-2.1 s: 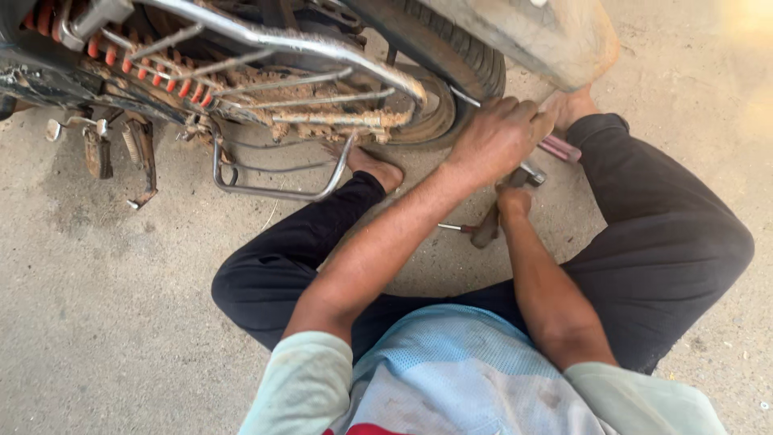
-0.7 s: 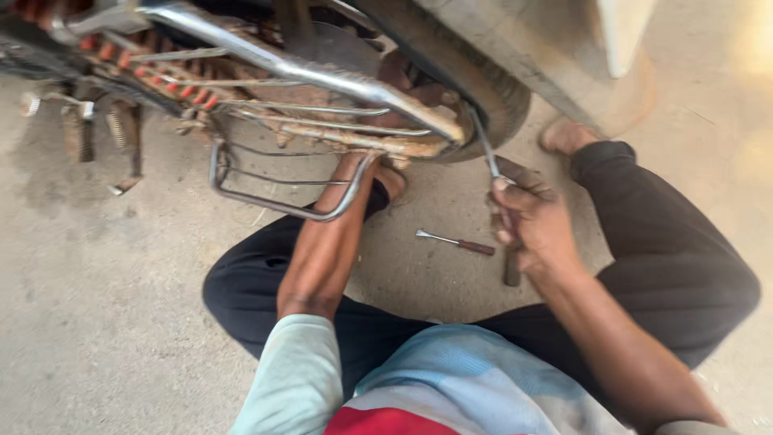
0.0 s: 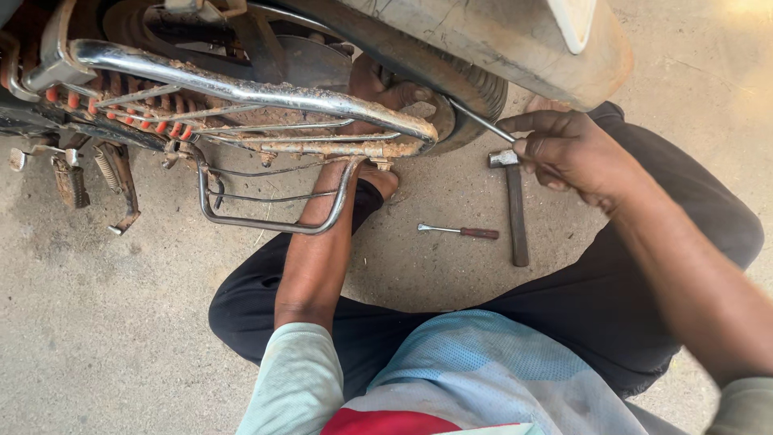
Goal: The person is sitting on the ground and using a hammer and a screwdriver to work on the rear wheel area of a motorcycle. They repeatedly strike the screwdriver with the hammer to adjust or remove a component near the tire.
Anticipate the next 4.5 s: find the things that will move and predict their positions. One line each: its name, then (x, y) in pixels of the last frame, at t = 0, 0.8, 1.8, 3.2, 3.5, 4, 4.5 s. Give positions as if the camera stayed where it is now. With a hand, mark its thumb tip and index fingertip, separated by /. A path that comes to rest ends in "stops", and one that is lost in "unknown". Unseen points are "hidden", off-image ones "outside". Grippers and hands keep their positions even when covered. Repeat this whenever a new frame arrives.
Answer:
large red-handled screwdriver: (522, 145) (503, 143) (453, 170) hidden (431, 151) (483, 137) (501, 146)
motorcycle rear wheel: (338, 63) (338, 63) (338, 63) (320, 72) (305, 86) (364, 65) (351, 60)
left hand: (424, 99)/(414, 77) (417, 85)/(403, 56) (403, 75)/(383, 43) (400, 110)/(390, 92) (399, 174)/(378, 158) (398, 134)/(397, 129) (394, 137)/(394, 131)
right hand: (522, 157)/(507, 137) (493, 151)/(480, 140) (444, 165)/(441, 145) (389, 150)/(394, 133) (424, 159)/(432, 142) (469, 152)/(481, 132) (486, 153)/(493, 137)

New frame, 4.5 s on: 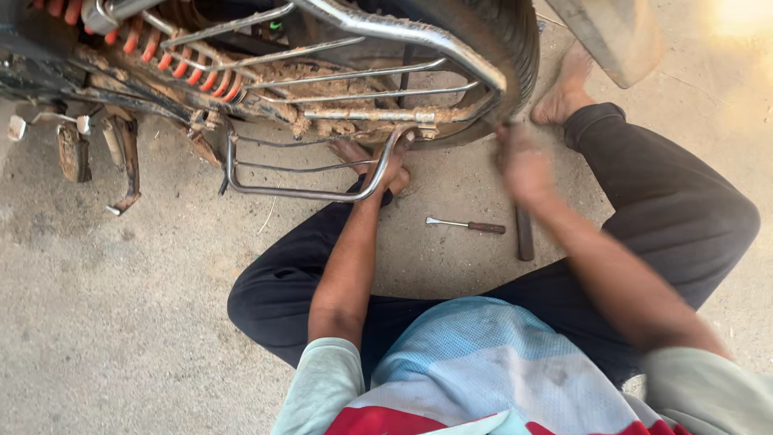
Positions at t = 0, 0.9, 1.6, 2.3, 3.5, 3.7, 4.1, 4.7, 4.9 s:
large red-handled screwdriver: (504, 139) (508, 154) (546, 124) (540, 118) (531, 140) (527, 127) (539, 143) (549, 103) (548, 99)
steel hammer with wooden handle: (523, 215) (523, 215) (538, 189) (587, 215) (514, 198) (514, 198) (500, 208) (685, 227) (615, 205)
left hand: (400, 136)/(397, 133) (529, 166)/(542, 155) (574, 119)/(563, 116) (558, 108)/(554, 105) (536, 148)/(545, 137) (555, 137)/(552, 130) (578, 146)/(547, 147) (574, 106)/(569, 106) (569, 115)/(560, 115)
right hand: (491, 144)/(496, 132) (573, 155)/(541, 152) (548, 167)/(537, 178) (603, 205)/(591, 208) (580, 124)/(546, 131) (619, 127)/(578, 122) (486, 177)/(500, 174) (657, 209)/(621, 214) (606, 204)/(594, 214)

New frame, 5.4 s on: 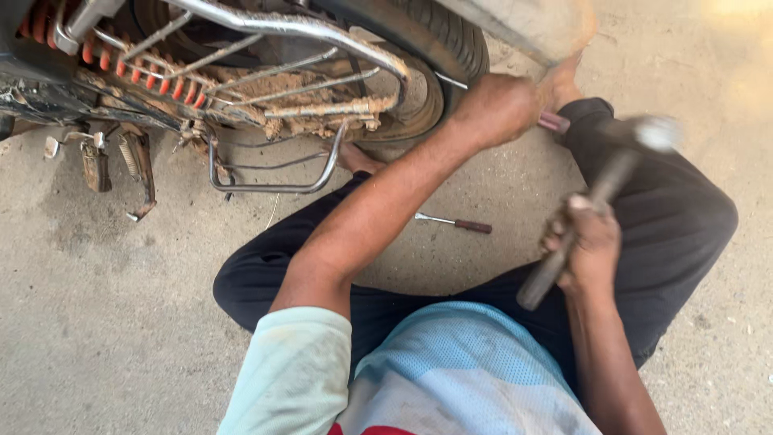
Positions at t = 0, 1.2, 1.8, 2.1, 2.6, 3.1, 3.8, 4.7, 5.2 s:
large red-handled screwdriver: (502, 101) (505, 133) (478, 132) (479, 142) (498, 116) (498, 101) (488, 86) (504, 76) (480, 138)
steel hammer with wooden handle: (597, 203) (466, 209) (466, 209) (477, 215) (461, 183) (538, 159) (528, 162) (632, 183) (505, 208)
left hand: (529, 101)/(517, 104) (536, 154)/(532, 135) (505, 148)/(496, 146) (502, 142)/(505, 141) (529, 107)/(518, 109) (528, 98)/(531, 97) (520, 108)/(521, 87) (535, 85)/(530, 78) (493, 156)/(485, 162)
right hand: (577, 191)/(569, 197) (540, 132)/(521, 144) (481, 175)/(498, 170) (472, 201)/(492, 192) (494, 161)/(487, 169) (577, 161)/(575, 171) (552, 152)/(563, 153) (706, 144)/(669, 161) (508, 172)/(511, 177)

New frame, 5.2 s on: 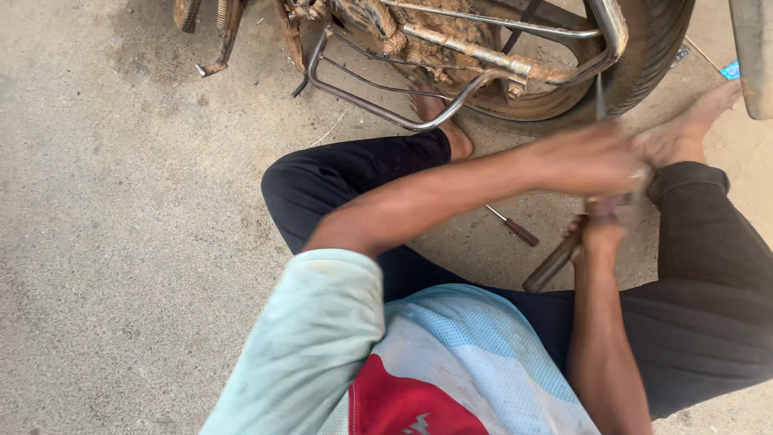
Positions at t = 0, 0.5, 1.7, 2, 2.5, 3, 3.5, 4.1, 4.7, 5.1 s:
large red-handled screwdriver: (601, 157) (562, 172) (668, 126) (658, 121) (654, 116) (664, 120) (653, 113) (597, 147) (571, 208) (538, 224)
steel hammer with wooden handle: (580, 236) (595, 192) (725, 235) (752, 269) (691, 215) (578, 211) stops
motorcycle rear wheel: (513, 18) (513, 18) (513, 18) (513, 18) (513, 18) (513, 18) (513, 18) (513, 18) (496, 27) (496, 72)
left hand: (608, 181)/(594, 185) (572, 185)/(579, 182) (695, 137)/(691, 122) (689, 134)/(695, 117) (682, 127)/(683, 114) (671, 144)/(699, 108) (564, 100)/(539, 107) (519, 115)/(506, 82) (526, 162)/(513, 122) (550, 140)/(532, 114)
right hand: (597, 199)/(596, 205) (619, 193)/(592, 182) (712, 206)/(691, 213) (751, 224)/(741, 231) (720, 200)/(714, 208) (581, 193)/(581, 200) (703, 129)/(670, 120) (577, 130)/(576, 123) (560, 218)/(559, 215) (530, 229)/(539, 223)

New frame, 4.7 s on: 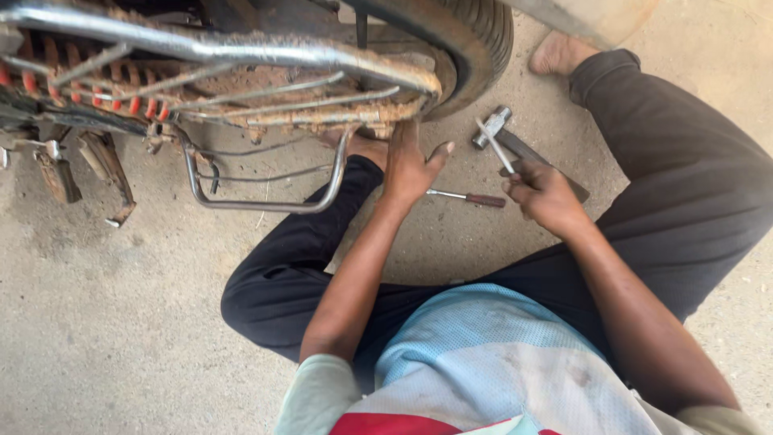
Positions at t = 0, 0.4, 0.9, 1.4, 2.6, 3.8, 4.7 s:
large red-handled screwdriver: (512, 172) (491, 193) (492, 177) (508, 170) (546, 124) (545, 70) (552, 60)
steel hammer with wooden handle: (527, 152) (527, 152) (527, 152) (527, 152) hidden (736, 192) (607, 152)
motorcycle rear wheel: (338, 42) (372, 71) (328, 45) (309, 43) (334, 72) stops
left hand: (448, 145)/(417, 111) (465, 103)/(438, 81) (445, 122)/(411, 83) (465, 135)/(421, 76) (541, 143)/(561, 102) (609, 79)/(562, 73) (596, 68)/(565, 62)
right hand: (505, 187)/(504, 182) (485, 203)/(492, 190) (488, 184)/(488, 172) (509, 181)/(504, 172) (697, 72)/(634, 77) (684, 178)/(682, 167) (614, 166)/(638, 154)

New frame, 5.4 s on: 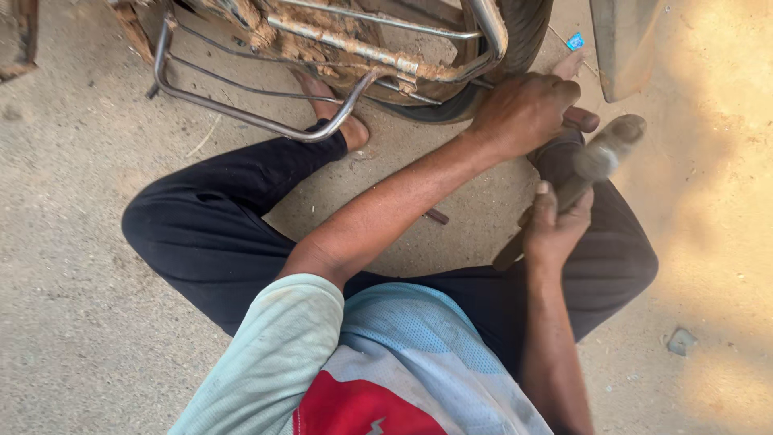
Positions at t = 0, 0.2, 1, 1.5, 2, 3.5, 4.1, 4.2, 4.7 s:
large red-handled screwdriver: (539, 104) (534, 108) (522, 112) (510, 133) (510, 126) (471, 188) (509, 161) (508, 161) (487, 154)
steel hammer with wooden handle: (568, 196) (633, 231) (627, 244) (539, 222) (589, 242) (525, 185) stops
left hand: (587, 122)/(552, 113) (584, 128)/(551, 111) (563, 143)/(536, 122) (538, 129)/(539, 124) (539, 126)/(533, 122) (436, 114)/(418, 84) (394, 112)/(396, 102) (391, 120)/(392, 109) (447, 139)/(435, 121)
right hand: (574, 196)/(591, 189) (596, 204)/(594, 204) (597, 222)/(591, 224) (543, 211)/(543, 216) (592, 222)/(571, 221) (493, 209)/(489, 184) (537, 160)/(529, 146) (536, 157)/(530, 142) (539, 125)/(523, 132)

